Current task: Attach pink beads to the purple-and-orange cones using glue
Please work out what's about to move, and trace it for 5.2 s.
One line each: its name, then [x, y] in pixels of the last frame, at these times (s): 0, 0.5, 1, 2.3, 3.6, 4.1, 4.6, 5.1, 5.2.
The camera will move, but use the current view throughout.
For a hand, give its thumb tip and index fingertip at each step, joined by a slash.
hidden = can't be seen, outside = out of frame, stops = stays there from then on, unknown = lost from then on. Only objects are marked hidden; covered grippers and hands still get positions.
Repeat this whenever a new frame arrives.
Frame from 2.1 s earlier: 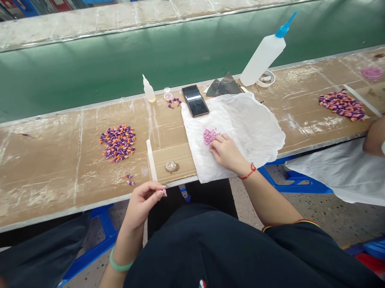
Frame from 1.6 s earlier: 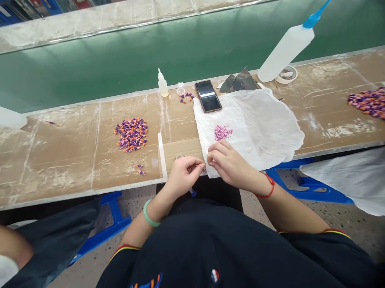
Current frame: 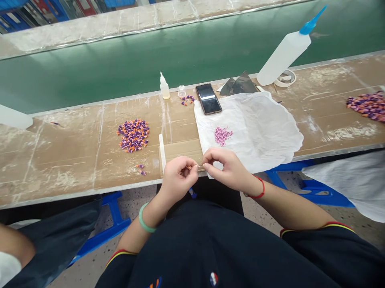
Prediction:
purple-and-orange cone: hidden hidden [171, 173] [176, 174] [180, 177] [153, 168] [147, 169] hidden hidden
purple-and-orange cone: hidden hidden hidden hidden hidden hidden hidden [125, 153] [137, 157]
left hand: [197, 167]/[195, 174] [189, 164]/[189, 169] [171, 175]/[168, 174] [172, 178]/[167, 175] [173, 180]/[175, 180] [148, 168]/[150, 170] [128, 154]/[129, 154] [126, 152]/[125, 152] [136, 156]/[133, 156]
right hand: [204, 165]/[207, 170] [202, 167]/[204, 171] [184, 159]/[189, 160] [174, 176]/[179, 177] [183, 175]/[180, 178] [205, 157]/[204, 161] [214, 153]/[212, 156] [232, 143]/[228, 145] [231, 144]/[227, 146]

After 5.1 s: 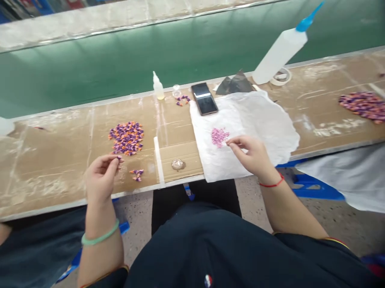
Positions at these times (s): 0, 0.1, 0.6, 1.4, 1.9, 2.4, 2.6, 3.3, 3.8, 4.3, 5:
purple-and-orange cone: [120, 160] [132, 164] [170, 184] [204, 183] [202, 178] [200, 179] [199, 180] [197, 182] hidden hidden [173, 179]
left hand: [120, 159]/[119, 159] [131, 163]/[128, 163] [173, 181]/[171, 181] [211, 174]/[211, 157] [207, 171]/[207, 169] [199, 168]/[196, 175] [201, 172]/[196, 178] [206, 176]/[194, 183] [201, 178]/[196, 184] [195, 178]/[195, 184] [173, 181]/[170, 181]
right hand: [231, 146]/[227, 148] [230, 146]/[226, 148] [220, 146]/[219, 150] [210, 158]/[211, 160] [208, 164]/[206, 170] [202, 165]/[199, 167] [204, 168]/[205, 172] [204, 174]/[206, 182] [204, 175]/[204, 180] [203, 178]/[206, 183] [184, 162]/[188, 162]

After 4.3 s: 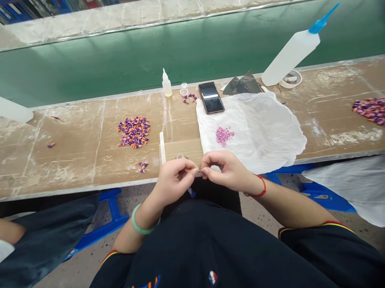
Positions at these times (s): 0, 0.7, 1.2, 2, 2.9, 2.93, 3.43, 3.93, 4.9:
purple-and-orange cone: hidden [174, 173] [171, 170] [179, 175] [180, 176] [180, 176] [162, 167] [145, 166] hidden
left hand: [196, 170]/[196, 176] [175, 174]/[171, 174] [169, 172]/[166, 171] [176, 182]/[174, 181] [177, 182]/[174, 181] [177, 182]/[174, 181] [159, 170]/[161, 169] [134, 149]/[134, 148] [144, 150]/[138, 140]
right hand: [204, 171]/[206, 176] [187, 157]/[190, 157] [179, 161]/[185, 161] [179, 177]/[183, 179] [182, 177]/[182, 184] [182, 178]/[182, 184] [206, 152]/[206, 156] [217, 148]/[216, 153] [226, 150]/[224, 152]

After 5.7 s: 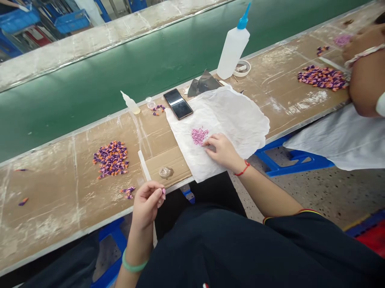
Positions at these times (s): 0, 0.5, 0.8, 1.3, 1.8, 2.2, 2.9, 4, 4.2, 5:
purple-and-orange cone: [164, 194] [171, 194] [179, 189] hidden hidden hidden [163, 189] [152, 194] [153, 194] [156, 193]
left hand: [163, 189]/[162, 190] [168, 188]/[170, 191] [180, 182]/[180, 189] [190, 170]/[193, 174] [186, 172]/[187, 179] [187, 174]/[186, 181] [164, 191]/[162, 192] [150, 201]/[149, 196] [152, 201]/[150, 196] [153, 201]/[152, 197]
right hand: [207, 149]/[204, 149] [205, 147]/[204, 150] [204, 148]/[202, 151] [195, 165]/[197, 171] [192, 170]/[194, 175] [190, 173]/[194, 177] [168, 171]/[171, 171] [156, 194]/[160, 193] [156, 194]/[161, 194] [157, 195]/[161, 198]

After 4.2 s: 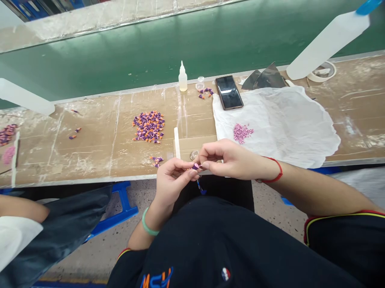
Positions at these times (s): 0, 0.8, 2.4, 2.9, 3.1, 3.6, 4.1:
purple-and-orange cone: [196, 166] [199, 166] [165, 157] hidden hidden hidden hidden
left hand: [198, 171]/[192, 167] [201, 171]/[194, 169] [156, 140]/[158, 143] unknown
right hand: [203, 166]/[207, 169] [204, 168]/[207, 172] [245, 140]/[242, 142] [251, 139]/[250, 139] [251, 138]/[250, 139] [252, 143]/[249, 144] [241, 145]/[240, 146]

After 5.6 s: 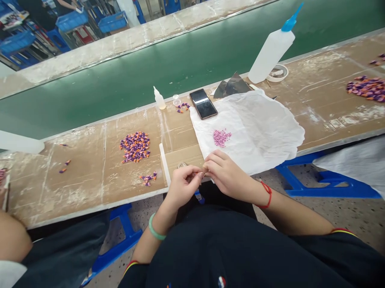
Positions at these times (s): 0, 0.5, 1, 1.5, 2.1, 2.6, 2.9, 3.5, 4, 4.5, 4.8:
purple-and-orange cone: hidden hidden [191, 178] [179, 180] [172, 179] [176, 181] [177, 182] [179, 182] [177, 176] [154, 177] [154, 177]
left hand: [203, 174]/[204, 178] [198, 176]/[197, 181] [190, 174]/[188, 178] [180, 179]/[178, 181] [169, 182]/[168, 183] [172, 186]/[171, 186] [173, 186]/[172, 186] [175, 187]/[174, 186] [175, 178]/[174, 180] [149, 160]/[149, 159] [149, 154]/[150, 157]
right hand: [207, 170]/[206, 178] [203, 172]/[207, 177] [199, 172]/[202, 176] [187, 165]/[190, 166] [177, 174]/[182, 175] [179, 181]/[184, 184] [180, 183]/[181, 187] [182, 182]/[187, 188] [191, 159]/[190, 163] [206, 149]/[207, 153] [212, 148]/[212, 151]

